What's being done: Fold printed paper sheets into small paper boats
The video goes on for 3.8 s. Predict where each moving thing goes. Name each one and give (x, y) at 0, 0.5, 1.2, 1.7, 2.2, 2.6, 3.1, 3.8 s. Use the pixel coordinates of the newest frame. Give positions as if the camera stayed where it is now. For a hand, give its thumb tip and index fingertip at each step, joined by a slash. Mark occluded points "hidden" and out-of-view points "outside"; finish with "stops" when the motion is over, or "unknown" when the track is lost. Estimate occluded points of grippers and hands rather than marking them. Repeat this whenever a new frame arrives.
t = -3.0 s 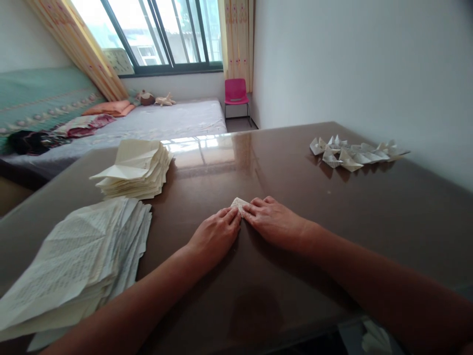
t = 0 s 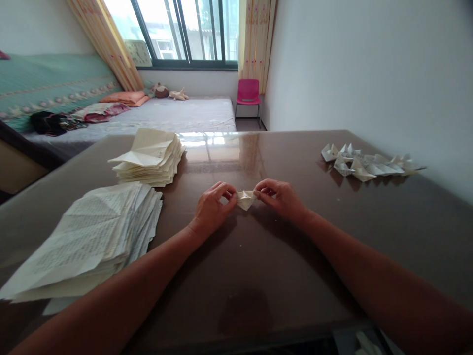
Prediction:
folded paper boat: (246, 199) (248, 195) (249, 203) (248, 200) (252, 197) (248, 200) (249, 200) (256, 211)
left hand: (235, 197)/(236, 197) (234, 193)/(229, 194) (237, 200)/(235, 201) (234, 200)/(235, 199) (249, 213)/(252, 195) (246, 208)/(252, 204) (247, 209)/(250, 206) (249, 218)/(256, 215)
right hand: (256, 194)/(256, 195) (266, 194)/(265, 193) (255, 213)/(254, 202) (258, 206)/(266, 204) (260, 203)/(262, 204) (257, 206)/(260, 208) (254, 209)/(258, 207) (257, 202)/(257, 196)

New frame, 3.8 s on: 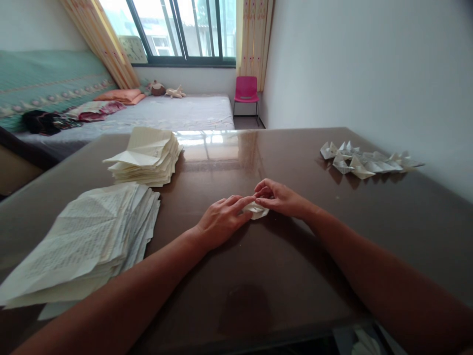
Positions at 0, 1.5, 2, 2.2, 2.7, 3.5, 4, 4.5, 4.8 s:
folded paper boat: (256, 210) (252, 197) (252, 191) (250, 194) (250, 194) (249, 196) (251, 195) (252, 203) (255, 202)
left hand: (248, 217)/(255, 214) (248, 211)/(247, 210) (255, 209)/(248, 209) (253, 209)/(248, 209) (255, 208)/(249, 213) (258, 216)/(250, 210) (258, 216)/(248, 210) (244, 216)/(246, 206) (243, 213)/(249, 200)
right hand: (256, 201)/(256, 195) (254, 201)/(257, 190) (250, 202)/(249, 202) (254, 195)/(258, 201) (254, 191)/(259, 203) (253, 196)/(261, 202) (252, 201)/(253, 205) (264, 204)/(263, 202) (270, 188)/(264, 188)

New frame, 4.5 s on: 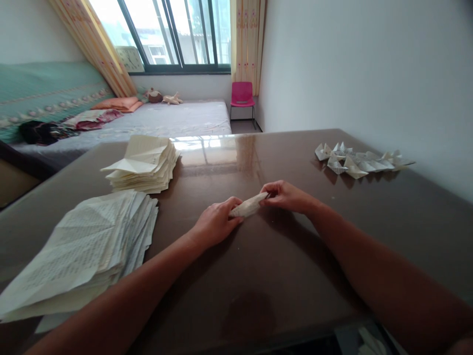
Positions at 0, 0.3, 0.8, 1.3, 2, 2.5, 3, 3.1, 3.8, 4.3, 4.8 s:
folded paper boat: (249, 206) (252, 205) (251, 209) (253, 215) (250, 208) (282, 186) (364, 138) (361, 139) (348, 146) (355, 145) hidden
left hand: (241, 219)/(243, 209) (240, 217)/(246, 203) (245, 218)/(248, 215) (245, 213)/(249, 203) (233, 196)/(236, 192) (232, 199)/(234, 195) (234, 199)/(236, 197) (234, 199)/(235, 197) (235, 200)/(235, 198) (235, 200)/(236, 198) (234, 211)/(241, 208)
right hand: (261, 206)/(260, 205) (267, 191)/(261, 191) (254, 212)/(254, 209) (255, 217)/(254, 214) (253, 213)/(254, 209) (289, 190)/(288, 189) (367, 141)/(368, 141) (362, 142)/(365, 141) (348, 149)/(356, 146) (350, 130)/(352, 131) (247, 215)/(243, 204)

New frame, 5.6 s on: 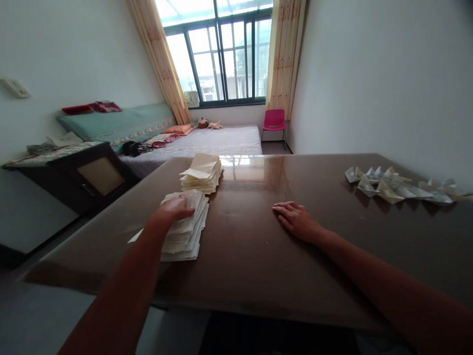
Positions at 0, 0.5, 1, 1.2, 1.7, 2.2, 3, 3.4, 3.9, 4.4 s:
printed paper sheet: (169, 219) (168, 215) (267, 202) (275, 204) (279, 207) (274, 217) stops
left hand: (195, 210)/(186, 206) (196, 196)/(193, 198) (267, 213)/(265, 217) (264, 209)/(263, 212) (264, 207)/(262, 201) (264, 207)/(269, 202) (265, 207)/(267, 204) stops
right hand: (280, 217)/(273, 209) (282, 217)/(273, 210) (294, 206)/(287, 200) (292, 212)/(288, 200) (290, 201)/(294, 208) (290, 208)/(287, 209) (290, 205)/(287, 206) (288, 202)/(286, 204) stops

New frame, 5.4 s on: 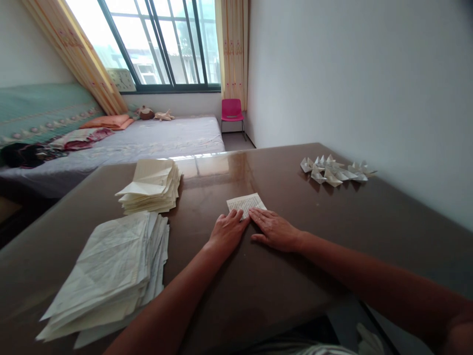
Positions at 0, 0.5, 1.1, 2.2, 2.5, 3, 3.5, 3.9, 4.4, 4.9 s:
printed paper sheet: (246, 206) (246, 207) (245, 207) (244, 204) (244, 204) (249, 203) (238, 206) (235, 209) (244, 207) (248, 209)
left hand: (245, 227)/(250, 218) (235, 228)/(239, 220) (235, 229)/(240, 221) (229, 220)/(237, 203) (231, 219)/(240, 203) (235, 220)/(243, 203) (226, 219)/(234, 202) (235, 220)/(242, 215) (235, 219)/(242, 215) (231, 217)/(234, 198)
right hand: (252, 239)/(248, 214) (258, 232)/(259, 214) (246, 231)/(247, 215) (251, 214)/(247, 212) (244, 221)/(244, 209) (238, 225)/(241, 201) (255, 212)/(249, 213) (254, 217)/(247, 216) (253, 214)/(247, 205) (250, 202)/(250, 205)

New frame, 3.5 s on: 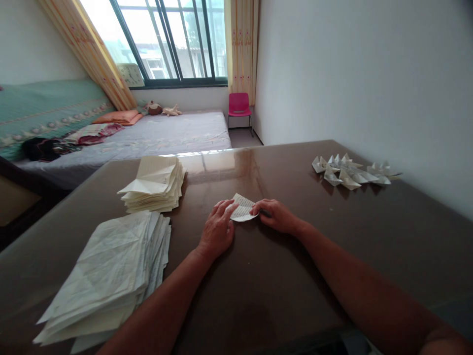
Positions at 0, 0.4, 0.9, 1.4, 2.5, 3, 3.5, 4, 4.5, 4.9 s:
printed paper sheet: (243, 208) (240, 211) (250, 210) (254, 213) (245, 210) stops
left hand: (230, 221)/(239, 204) (240, 223)/(247, 218) (240, 223)/(247, 218) (236, 219)/(239, 200) (235, 215)/(227, 195) (238, 219)/(242, 213) (238, 218)/(240, 212) (234, 216)/(238, 209) (246, 229)/(252, 218) (247, 230)/(252, 217)
right hand: (262, 216)/(255, 217) (260, 221)/(252, 220) (259, 218)/(253, 207) (257, 206)/(257, 207) (256, 206)/(258, 211) (253, 209)/(253, 209) (253, 210)/(252, 209) (252, 210)/(252, 209) (254, 209)/(252, 208) (250, 232)/(245, 213)

